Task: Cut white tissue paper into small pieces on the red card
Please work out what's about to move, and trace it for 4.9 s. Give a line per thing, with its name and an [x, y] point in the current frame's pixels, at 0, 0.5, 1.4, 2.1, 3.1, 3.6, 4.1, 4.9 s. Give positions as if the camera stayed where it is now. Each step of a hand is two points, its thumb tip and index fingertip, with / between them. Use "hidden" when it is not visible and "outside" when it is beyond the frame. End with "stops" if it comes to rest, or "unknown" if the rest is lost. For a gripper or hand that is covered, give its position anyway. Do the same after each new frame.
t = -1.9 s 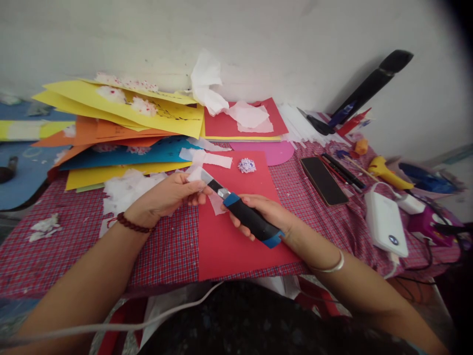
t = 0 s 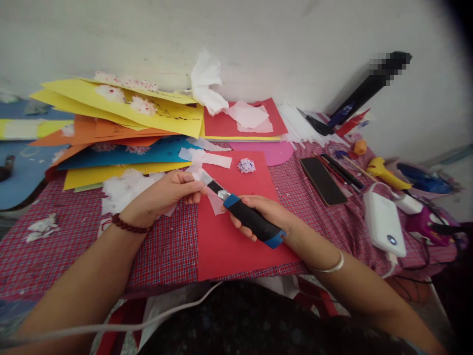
black and blue utility knife: [245, 213] [246, 211] [243, 210] [242, 210] [244, 210] [244, 211] [246, 219] [272, 197]
white tissue paper strip: [200, 177] [201, 176] [202, 169] [202, 171] [206, 182] [204, 185] [181, 194] hidden
left hand: [206, 185]/[202, 197] [209, 183]/[206, 195] [209, 177]/[202, 166] [210, 175]/[205, 182] [208, 185]/[204, 192] [208, 190]/[203, 193] [182, 200]/[183, 201] [222, 217]/[219, 213]
right hand: [240, 198]/[226, 210] [241, 195]/[228, 208] [240, 194]/[227, 205] [239, 195]/[228, 206] [240, 195]/[229, 208] [239, 197]/[230, 209] [239, 205]/[229, 215] [267, 196]/[262, 190]

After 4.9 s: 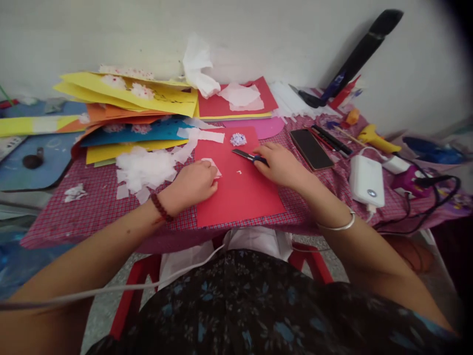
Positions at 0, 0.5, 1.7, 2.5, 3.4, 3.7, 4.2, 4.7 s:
black and blue utility knife: [259, 160] [266, 162] [266, 162] [266, 162] [266, 162] [261, 160] [233, 167] [227, 171]
white tissue paper strip: [212, 168] [209, 156] [215, 157] [214, 157] [217, 166] [200, 148] [191, 143] [193, 144]
left hand: [216, 180]/[214, 179] [205, 154]/[204, 154] [215, 156]/[210, 159] [214, 159]/[211, 139] [222, 169]/[222, 163] [203, 150]/[198, 150] [191, 142]/[190, 143] [192, 143]/[193, 143]
right hand: [255, 161]/[251, 158] [225, 157]/[218, 153] [221, 162]/[221, 167] [216, 159]/[220, 155] [219, 166]/[220, 168] [256, 169]/[253, 157] [229, 157]/[224, 167] [222, 164]/[217, 173]

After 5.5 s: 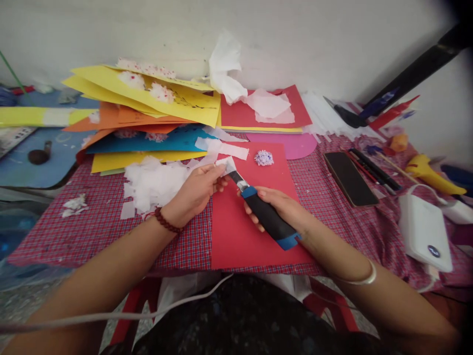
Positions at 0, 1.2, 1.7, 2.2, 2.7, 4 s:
black and blue utility knife: [261, 208] [263, 206] [266, 211] [267, 211] [276, 200] [252, 222]
white tissue paper strip: [226, 166] [234, 174] [225, 180] [227, 183] [195, 161] hidden
white tissue paper strip: [211, 153] [211, 153] [211, 153] [211, 153] [211, 153] [221, 150]
left hand: [226, 166]/[227, 175] [240, 176]/[233, 185] [229, 184]/[222, 191] [232, 190]/[225, 197] [203, 170]/[189, 176] [214, 149]/[213, 158]
right hand: [256, 191]/[244, 198] [255, 188]/[246, 195] [256, 194]/[245, 203] [259, 195]/[246, 202] [267, 191]/[260, 190] [248, 194]/[242, 186]

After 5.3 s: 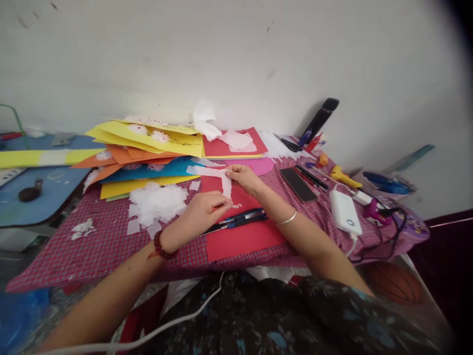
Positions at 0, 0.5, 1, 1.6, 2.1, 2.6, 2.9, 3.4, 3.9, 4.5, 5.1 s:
black and blue utility knife: [236, 221] [236, 221] [236, 221] [236, 221] [234, 221] [236, 196] [232, 192] stops
white tissue paper strip: [226, 186] [231, 184] [228, 182] [226, 189] [204, 169] [195, 167] [195, 167] [200, 170] [199, 174] [207, 177] [206, 178]
left hand: [226, 204]/[233, 207] [232, 181]/[231, 189] [230, 176]/[222, 181] [220, 187]/[229, 180] [202, 167]/[198, 166] [193, 170]/[189, 165] [194, 172]/[188, 166] [202, 173]/[197, 172] [197, 174]/[198, 167] [208, 177]/[200, 177] [213, 178]/[206, 184]
right hand: [221, 173]/[225, 173] [229, 171]/[230, 174] [230, 173]/[230, 179] [224, 184]/[226, 188] [245, 225]/[234, 214] [240, 192]/[229, 199] [233, 189]/[223, 196] stops

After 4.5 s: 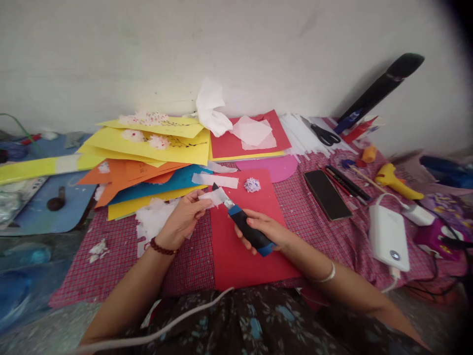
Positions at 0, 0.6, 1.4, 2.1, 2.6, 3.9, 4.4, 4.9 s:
black and blue utility knife: [245, 224] [243, 227] [245, 227] [246, 231] [245, 233] [244, 233] [255, 215] [255, 223]
white tissue paper strip: [213, 198] [211, 202] [196, 207] [197, 203] [197, 204] [212, 215] [209, 201] [217, 202]
left hand: [213, 201]/[205, 198] [220, 203]/[212, 210] [200, 217]/[201, 211] [200, 194]/[200, 205] [200, 195]/[202, 204] [217, 223]/[214, 225] [204, 192]/[207, 198] [216, 207]/[213, 207]
right hand: [246, 220]/[234, 218] [246, 222]/[233, 223] [250, 222]/[236, 226] [251, 228]/[238, 231] [249, 228]/[237, 231] [248, 228]/[235, 232] [252, 225]/[244, 212] [246, 210]/[240, 203]

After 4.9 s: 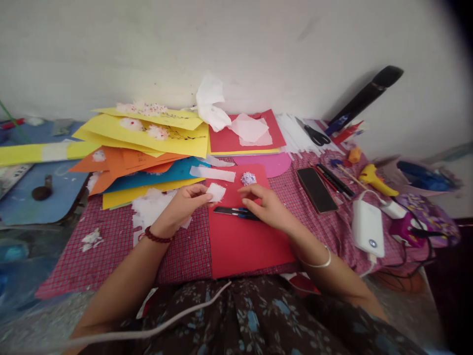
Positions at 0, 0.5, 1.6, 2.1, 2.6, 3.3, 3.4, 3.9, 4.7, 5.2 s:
white tissue paper strip: [216, 192] [220, 196] [230, 204] [229, 202] [226, 204] [224, 202] [225, 202] [224, 207] [199, 182] [204, 188]
left hand: [215, 197]/[212, 197] [222, 199]/[219, 203] [216, 202]/[232, 189] [225, 205]/[228, 204] [225, 205]/[226, 210] [225, 204]/[224, 207] [226, 205]/[225, 209] [224, 207]/[223, 210] [197, 181]/[195, 183] [204, 185]/[201, 186]
right hand: [244, 201]/[238, 194] [226, 196]/[228, 198] [237, 198]/[239, 196] [229, 199]/[233, 199] [229, 203]/[230, 203] [225, 204]/[229, 202] [226, 203]/[230, 202] [229, 207]/[229, 209] [243, 211]/[234, 213] [242, 210]/[231, 213]

